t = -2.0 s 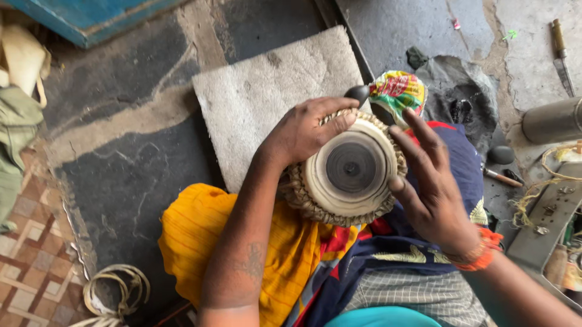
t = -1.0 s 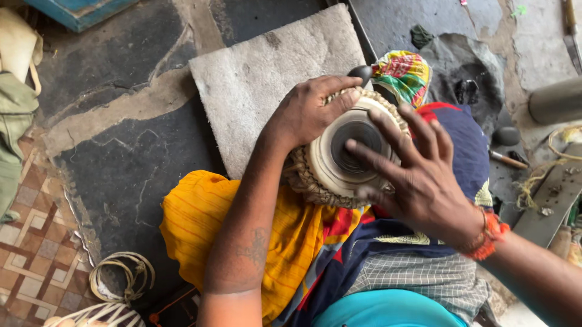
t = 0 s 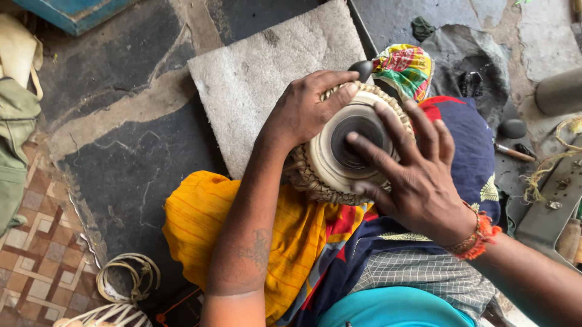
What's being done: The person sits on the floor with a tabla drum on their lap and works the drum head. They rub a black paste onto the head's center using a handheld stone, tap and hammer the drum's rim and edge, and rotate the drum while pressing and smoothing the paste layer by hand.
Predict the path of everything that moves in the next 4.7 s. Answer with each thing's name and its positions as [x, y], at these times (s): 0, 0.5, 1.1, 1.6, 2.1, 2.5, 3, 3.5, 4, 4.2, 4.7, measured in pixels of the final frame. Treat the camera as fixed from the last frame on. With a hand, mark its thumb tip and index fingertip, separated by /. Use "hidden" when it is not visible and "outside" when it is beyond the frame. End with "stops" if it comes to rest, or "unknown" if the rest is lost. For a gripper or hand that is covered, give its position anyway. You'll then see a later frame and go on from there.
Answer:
small tabla drum with braided rim: [356, 144] [354, 134] [355, 143] [355, 145] [355, 145] [355, 143] [343, 137] [346, 146] [349, 147] stops
left hand: [352, 93]/[352, 78] [335, 76]/[309, 56] [355, 96]/[352, 72] [354, 99]/[351, 76] [355, 98]/[353, 76] [353, 97]/[349, 74] [302, 111]/[276, 119] [351, 87]/[349, 78] [344, 83]/[346, 77] stops
right hand: [361, 195]/[357, 144] [399, 108]/[406, 58] [371, 198]/[361, 145] [359, 195]/[353, 142] [363, 191]/[360, 140] [359, 188]/[357, 138] [384, 122]/[388, 71] [370, 177]/[363, 127] [356, 199]/[345, 149] [360, 196]/[354, 146] [357, 206]/[350, 155]

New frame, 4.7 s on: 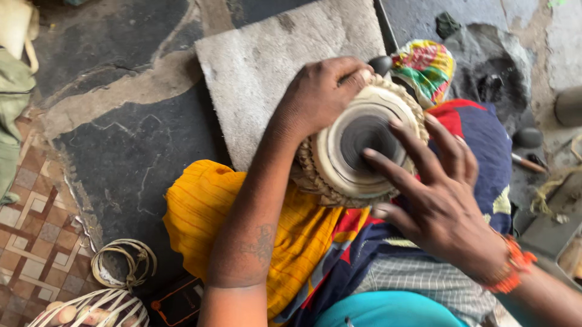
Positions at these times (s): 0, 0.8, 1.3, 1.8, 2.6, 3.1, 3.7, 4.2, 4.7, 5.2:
left hand: [367, 74]/[364, 68] [354, 55]/[332, 42] [372, 80]/[371, 69] [371, 76]/[371, 67] [372, 80]/[372, 69] [358, 69]/[359, 58] [365, 85]/[367, 75] [360, 85]/[357, 78] stops
right hand: [370, 208]/[368, 154] [408, 125]/[419, 70] [380, 189]/[374, 141] [386, 192]/[379, 143] [374, 196]/[366, 147] [362, 177]/[368, 130] [389, 201]/[383, 146] [380, 195]/[373, 145] [383, 202]/[380, 150] [380, 215]/[376, 160]

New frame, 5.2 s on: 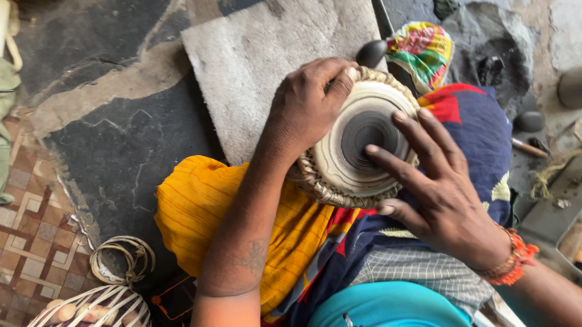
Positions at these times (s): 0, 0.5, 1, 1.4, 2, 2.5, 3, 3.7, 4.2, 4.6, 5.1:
small tabla drum with braided rim: [366, 141] [369, 141] [356, 124] [363, 139] [364, 138] [361, 136] [360, 134] [364, 138] stops
left hand: [350, 70]/[350, 64] [353, 72]/[351, 67] [296, 45]/[279, 51] [356, 73]/[357, 59] [358, 79]/[357, 56] [361, 80]/[359, 55] [357, 77]/[357, 55] [361, 83]/[360, 58] stops
right hand: [375, 207]/[370, 150] [377, 187]/[380, 134] [396, 118]/[413, 54] [411, 155]/[423, 100] [372, 190]/[377, 132] [372, 193]/[367, 135] [365, 203]/[357, 143] [365, 187]/[360, 133] [372, 199]/[359, 147] [377, 191]/[371, 135] [365, 190]/[359, 141]

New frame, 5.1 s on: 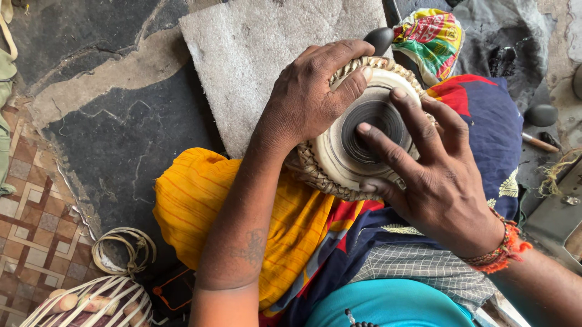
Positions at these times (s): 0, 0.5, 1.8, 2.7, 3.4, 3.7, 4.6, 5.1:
small tabla drum with braided rim: [371, 133] [364, 106] [369, 131] [366, 127] [364, 123] [367, 126] [363, 118] [367, 132]
left hand: [367, 77]/[366, 49] [341, 47]/[330, 44] [372, 65]/[368, 50] [367, 60]/[362, 47] [359, 58]/[359, 38] [361, 61]/[361, 41] [329, 48]/[303, 39] [362, 64]/[364, 46]
right hand: [368, 184]/[363, 133] [378, 123]/[409, 63] [386, 199]/[376, 140] [367, 176]/[366, 121] [392, 163]/[387, 113] [374, 179]/[362, 130] [406, 101]/[425, 39] [379, 188]/[371, 132]

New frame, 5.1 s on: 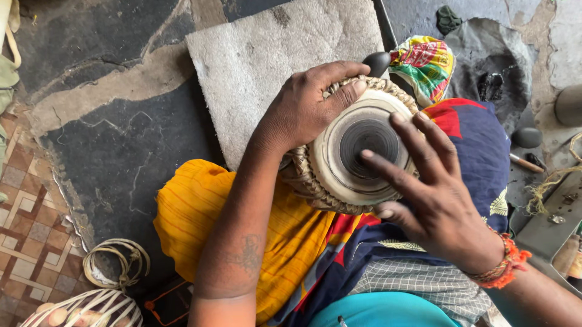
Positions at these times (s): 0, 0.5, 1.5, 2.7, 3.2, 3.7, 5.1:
left hand: [362, 86]/[363, 69] [363, 90]/[365, 70] [362, 81]/[363, 71] [363, 87]/[366, 72] [347, 61]/[334, 57] [364, 87]/[366, 80] [359, 84]/[363, 76]
right hand: [377, 205]/[370, 151] [367, 194]/[363, 145] [407, 129]/[422, 78] [381, 192]/[382, 146] [403, 132]/[417, 77] [368, 218]/[363, 164] [404, 197]/[408, 143]

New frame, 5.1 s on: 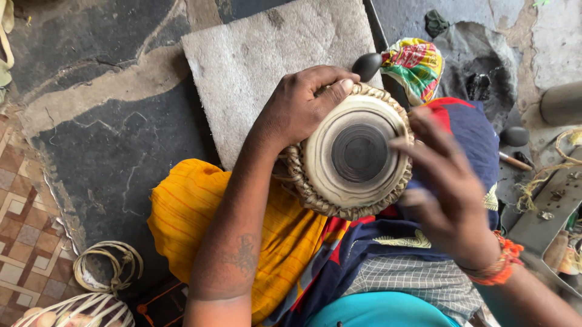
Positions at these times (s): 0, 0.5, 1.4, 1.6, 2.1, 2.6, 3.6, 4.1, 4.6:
small tabla drum with braided rim: [356, 153] [343, 137] [361, 154] [362, 154] [344, 149] [338, 139] [326, 115] stops
flat brown metal scraper blade: [515, 162] [515, 162] [515, 162] [515, 162] [515, 162] [504, 132] [488, 88] [571, 137] outside
left hand: [350, 84]/[354, 78] [305, 69]/[287, 75] [356, 92]/[361, 79] [355, 91]/[360, 79] [347, 77]/[359, 77] [315, 71]/[327, 67] [492, 153]/[478, 126] [481, 158]/[497, 140] [479, 153]/[502, 133]
right hand: [395, 194]/[398, 140] [383, 131]/[410, 78] [364, 200]/[357, 150] [363, 195]/[359, 148] [374, 205]/[385, 148] [514, 108]/[545, 83] [471, 164]/[546, 131] [580, 159]/[574, 116] outside

